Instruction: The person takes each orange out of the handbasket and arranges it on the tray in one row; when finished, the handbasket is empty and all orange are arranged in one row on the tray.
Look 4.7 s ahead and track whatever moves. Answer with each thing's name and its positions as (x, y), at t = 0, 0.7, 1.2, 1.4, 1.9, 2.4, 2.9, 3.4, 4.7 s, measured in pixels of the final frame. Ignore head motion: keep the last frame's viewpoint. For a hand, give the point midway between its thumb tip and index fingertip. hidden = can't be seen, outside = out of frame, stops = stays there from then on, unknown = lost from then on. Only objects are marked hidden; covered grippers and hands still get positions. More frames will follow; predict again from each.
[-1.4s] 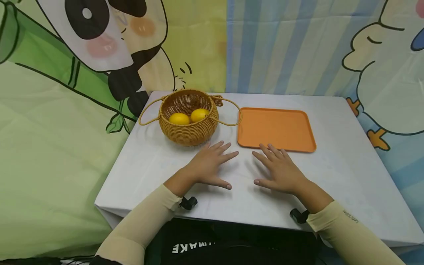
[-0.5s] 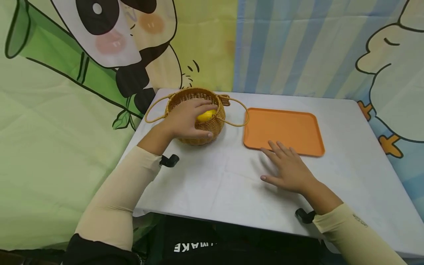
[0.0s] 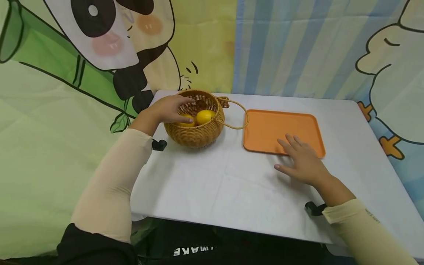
yellow-orange citrus fruit: (186, 121) (186, 121) (189, 122) (190, 120) (190, 111) (197, 108) (241, 122) (267, 136) (268, 128)
left hand: (192, 111) (189, 120) (187, 122) (187, 121) (189, 111) (198, 107) (241, 123) (267, 138) (268, 128)
right hand: (276, 153) (311, 141) unknown

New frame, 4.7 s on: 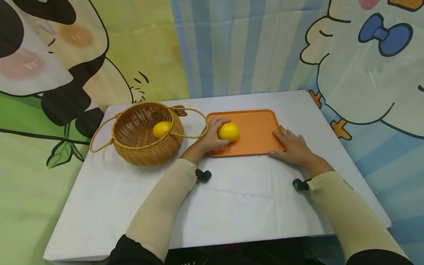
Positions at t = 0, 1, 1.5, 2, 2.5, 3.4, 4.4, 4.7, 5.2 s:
left hand: (229, 130) (231, 130) (240, 141) (223, 151) (182, 133) (150, 120) (161, 126) (161, 129) (162, 130)

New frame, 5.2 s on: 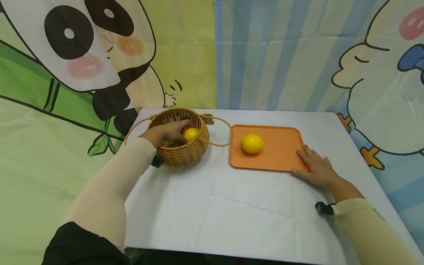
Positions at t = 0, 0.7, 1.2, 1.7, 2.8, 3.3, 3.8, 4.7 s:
yellow-orange citrus fruit: (191, 135) (189, 132) (186, 125) (186, 121) (237, 129) (276, 135) (292, 141) (291, 148)
left hand: (189, 135) (188, 131) (183, 122) (182, 118) (234, 126) (273, 133) (290, 139) (289, 146)

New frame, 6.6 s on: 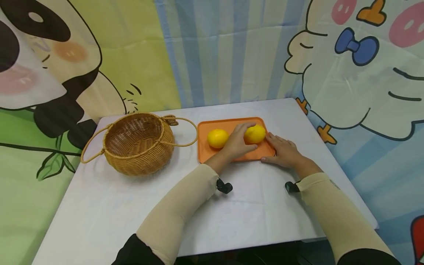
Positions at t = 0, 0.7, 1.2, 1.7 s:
left hand: (256, 135) (248, 146) (221, 160) (186, 174)

